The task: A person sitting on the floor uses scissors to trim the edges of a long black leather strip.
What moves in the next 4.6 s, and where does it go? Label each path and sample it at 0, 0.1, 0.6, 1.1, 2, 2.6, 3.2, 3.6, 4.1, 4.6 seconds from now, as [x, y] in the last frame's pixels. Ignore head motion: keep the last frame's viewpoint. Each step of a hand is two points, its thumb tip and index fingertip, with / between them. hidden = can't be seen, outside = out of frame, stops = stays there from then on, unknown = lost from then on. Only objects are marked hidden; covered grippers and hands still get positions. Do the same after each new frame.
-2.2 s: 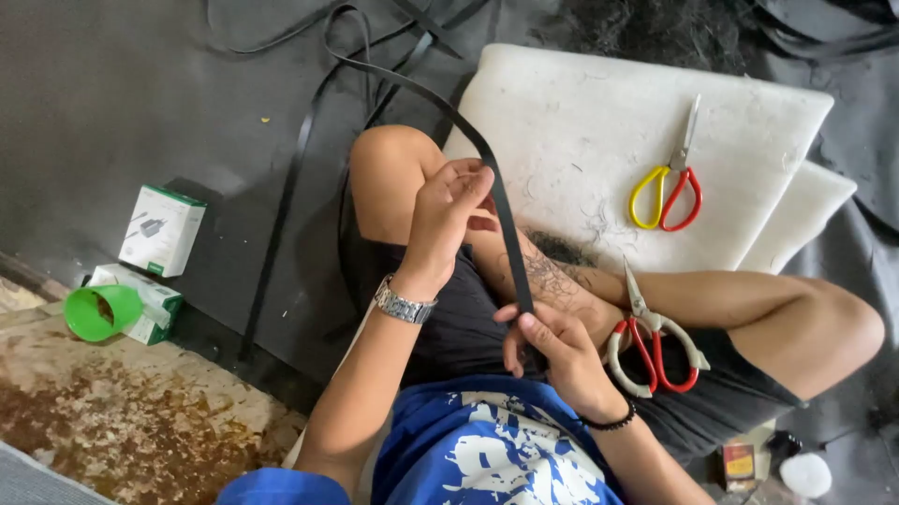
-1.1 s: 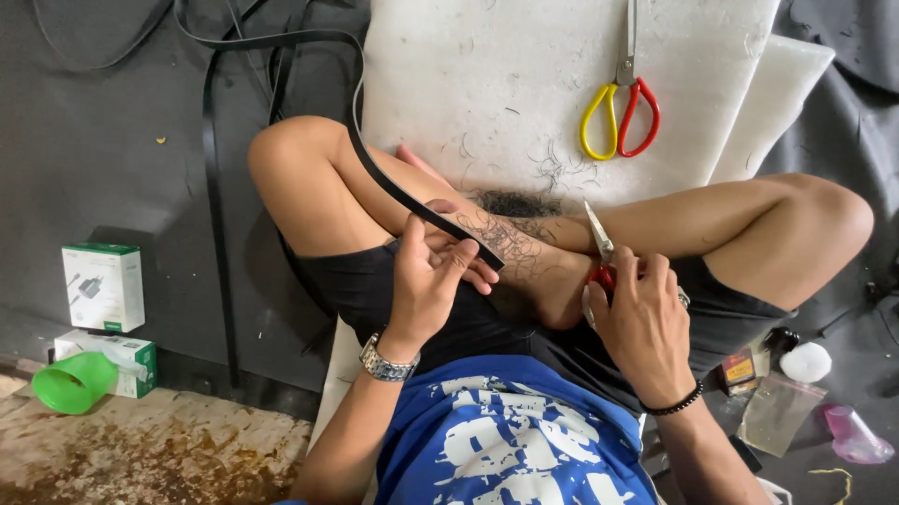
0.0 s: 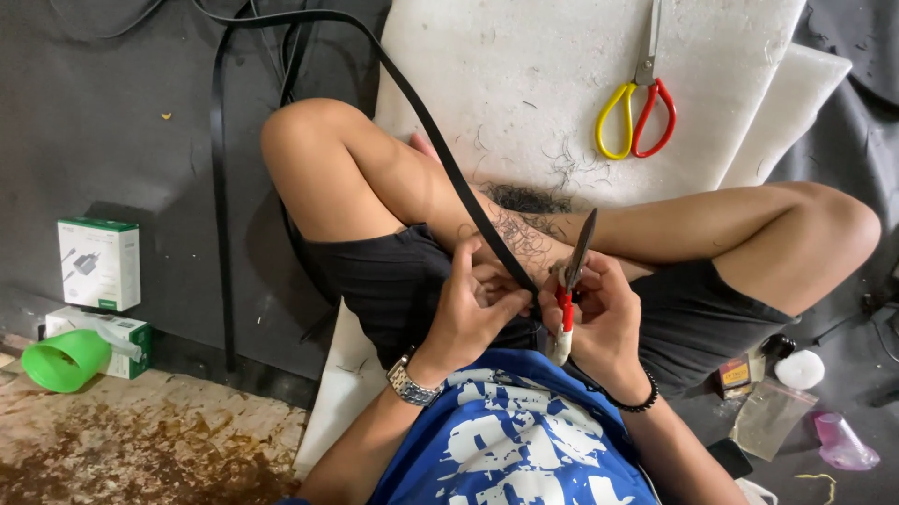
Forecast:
long black leather strip: [377, 48] [377, 47] [380, 63] [390, 62] [391, 62] [390, 66] [384, 74] [401, 89] [388, 108] [392, 107]
red and white handled scissors: [567, 293] [569, 294] [564, 329] [568, 328] [570, 329] [570, 330] [586, 320] [599, 321] [563, 336] [565, 336]
left hand: [523, 298]/[493, 238] [520, 293]/[495, 237] [511, 279]/[483, 225] [515, 280]/[486, 232] [525, 296]/[500, 243] [528, 303]/[506, 248] [541, 310]/[524, 253] [488, 265]/[478, 227] [499, 273]/[483, 247] [515, 284]/[498, 242]
right hand: [545, 296]/[568, 263] [544, 295]/[571, 259] [531, 335]/[549, 294] [538, 326]/[554, 302] [543, 324]/[555, 306] [541, 326]/[552, 308] [546, 311]/[553, 305] [559, 311]/[570, 307] [543, 339]/[544, 311] [545, 330]/[546, 310]

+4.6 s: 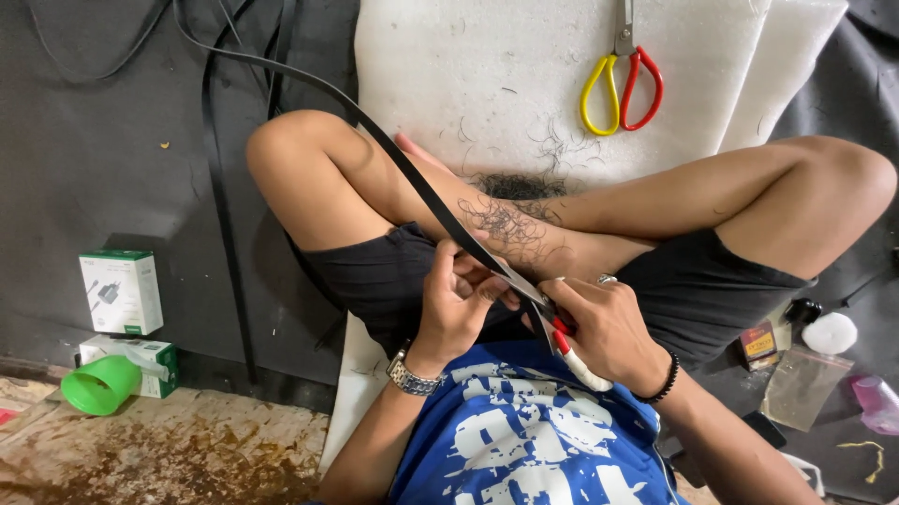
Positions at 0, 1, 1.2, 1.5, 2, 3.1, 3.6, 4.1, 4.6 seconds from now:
long black leather strip: [361, 115] [366, 120] [365, 120] [384, 163] [388, 171] [395, 168] [403, 165] [410, 164] [436, 190]
red and white handled scissors: [555, 325] [572, 311] [565, 317] [590, 302] [556, 324] [553, 320] [552, 313] [575, 295] [589, 318]
left hand: [503, 278]/[483, 237] [510, 282]/[488, 231] [517, 284]/[493, 228] [451, 240]/[431, 202] [486, 265]/[463, 232] [495, 272]/[472, 233] [503, 275]/[481, 233] [511, 265]/[489, 221] [429, 192]/[454, 199]
right hand: [538, 321]/[539, 300] [538, 308]/[559, 317] [532, 313]/[546, 316] [558, 288]/[552, 312] [536, 319]/[540, 302] [540, 311]/[548, 306] [531, 309]/[552, 304] [539, 287]/[560, 303] [554, 310]/[568, 315]

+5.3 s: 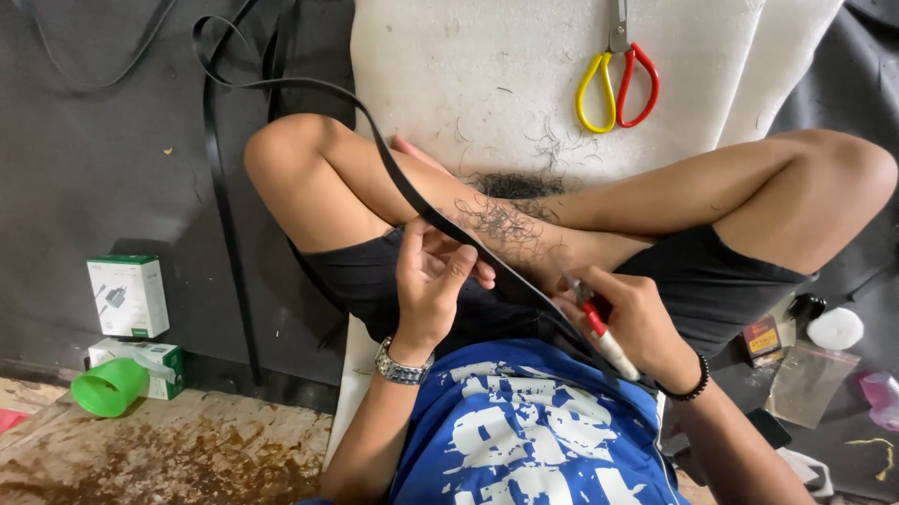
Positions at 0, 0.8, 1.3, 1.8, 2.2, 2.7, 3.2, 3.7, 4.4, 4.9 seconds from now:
long black leather strip: [417, 203] [430, 208] [429, 206] [440, 230] [440, 230] [445, 225] [449, 224] [450, 229] [472, 240] [472, 247]
red and white handled scissors: [589, 311] [560, 317] [578, 296] [610, 297] [565, 318] [562, 314] [558, 310] [576, 299] [591, 316] [564, 320]
left hand: [473, 249]/[458, 216] [501, 267]/[477, 227] [496, 257]/[468, 213] [466, 247]/[445, 209] [496, 260]/[475, 231] [505, 270]/[487, 232] [510, 275]/[490, 231] [497, 260]/[470, 215] [473, 245]/[451, 215] [490, 263]/[470, 234]
right hand: [561, 304]/[566, 286] [539, 310]/[569, 311] [546, 288]/[557, 286] [574, 294]/[585, 303] [543, 313]/[563, 306] [542, 309]/[570, 309] [542, 303]/[562, 299] [540, 293]/[556, 290] [567, 313]/[580, 292] [548, 316]/[572, 316]

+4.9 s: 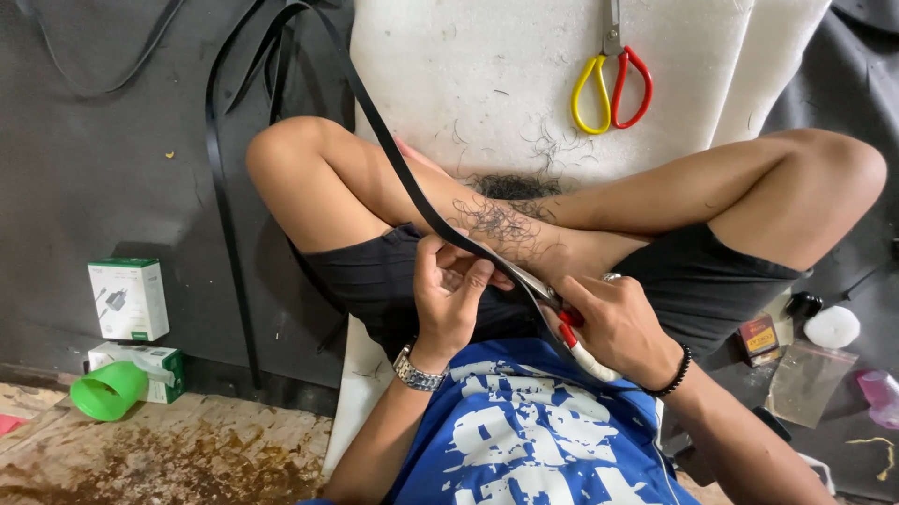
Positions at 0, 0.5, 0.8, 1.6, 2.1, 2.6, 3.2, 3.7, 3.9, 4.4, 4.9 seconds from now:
long black leather strip: [469, 245] [472, 245] [474, 245] [481, 264] [485, 255] [486, 253] [490, 262] [494, 263] [492, 261] [495, 264] [503, 266]
red and white handled scissors: [562, 317] [559, 311] [558, 309] [590, 302] [553, 313] [553, 311] [574, 327] [555, 315] [555, 314] [556, 308] [564, 309]
left hand: [487, 261]/[467, 233] [493, 265]/[473, 235] [502, 273]/[483, 235] [447, 243]/[432, 212] [487, 263]/[469, 244] [496, 270]/[481, 253] [469, 254]/[448, 236] [485, 265]/[464, 242] [491, 269]/[471, 246] [501, 275]/[485, 255] [501, 273]/[491, 249]
right hand: [546, 313]/[569, 313] [545, 304]/[568, 308] [539, 304]/[566, 304] [548, 296]/[563, 321] [538, 311]/[553, 305] [537, 311]/[561, 308] [551, 326]/[564, 312] [542, 313]/[561, 307] [535, 312]/[539, 289] [538, 311]/[565, 304] [523, 304]/[537, 312]

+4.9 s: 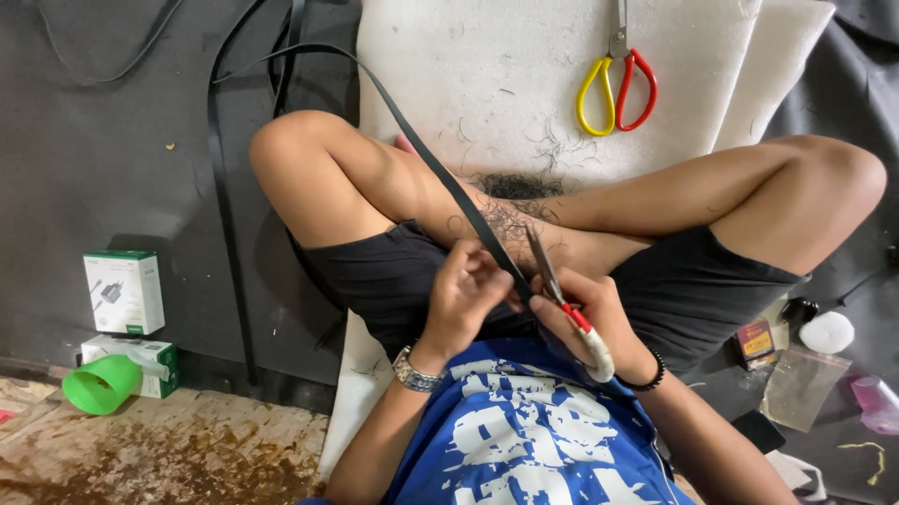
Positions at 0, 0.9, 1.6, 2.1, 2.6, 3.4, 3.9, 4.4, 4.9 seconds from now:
long black leather strip: [508, 267] [515, 276] [516, 279] [526, 288] [530, 296] [535, 290] [534, 291] [541, 299] [544, 302]
red and white handled scissors: [569, 310] [556, 317] [559, 316] [574, 315] [566, 319] [561, 313] [558, 311] [589, 310] [592, 316]
left hand: [506, 273]/[495, 249] [487, 255]/[483, 241] [499, 271]/[487, 238] [488, 256]/[485, 236] [482, 249]/[469, 228] [503, 261]/[492, 233] [508, 270]/[497, 237] [517, 272]/[503, 234] [459, 231]/[450, 205]
right hand: [528, 304]/[541, 312] [535, 312]/[564, 315] [545, 315]/[571, 318] [538, 306]/[549, 314] [546, 314]/[563, 299] [549, 309]/[567, 307] [551, 304]/[564, 303] [557, 304]/[567, 319] [555, 309]/[571, 319]

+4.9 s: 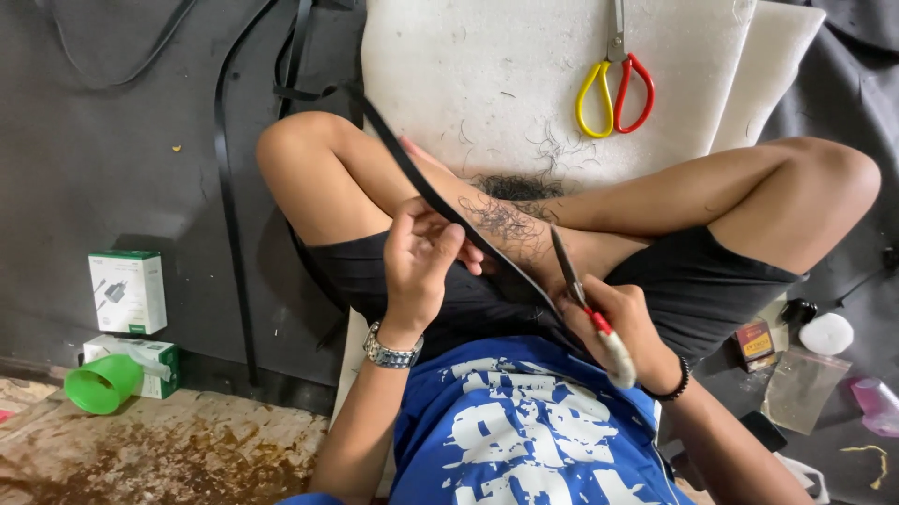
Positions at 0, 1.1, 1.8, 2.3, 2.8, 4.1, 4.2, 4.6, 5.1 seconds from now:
long black leather strip: [542, 297] [539, 304] [549, 317] [558, 332] [537, 332] [531, 340] [525, 340] [517, 359] [514, 359]
red and white handled scissors: [590, 311] [552, 307] [573, 296] [576, 300] [559, 306] [577, 293] [563, 299] [575, 301] [556, 303]
left hand: [459, 228]/[450, 202] [488, 254]/[481, 242] [513, 262]/[504, 249] [465, 235]/[462, 222] [486, 243]/[474, 228] [524, 278]/[505, 234] [518, 276]/[501, 233] [465, 233]/[457, 206] [478, 239]/[463, 221]
right hand: [554, 305]/[569, 315] [547, 303]/[564, 303] [538, 296]/[559, 301] [551, 293]/[564, 274] [544, 295]/[567, 302] [539, 291]/[561, 302] [529, 294]/[550, 296] [534, 297]/[547, 305] [541, 298]/[563, 302]

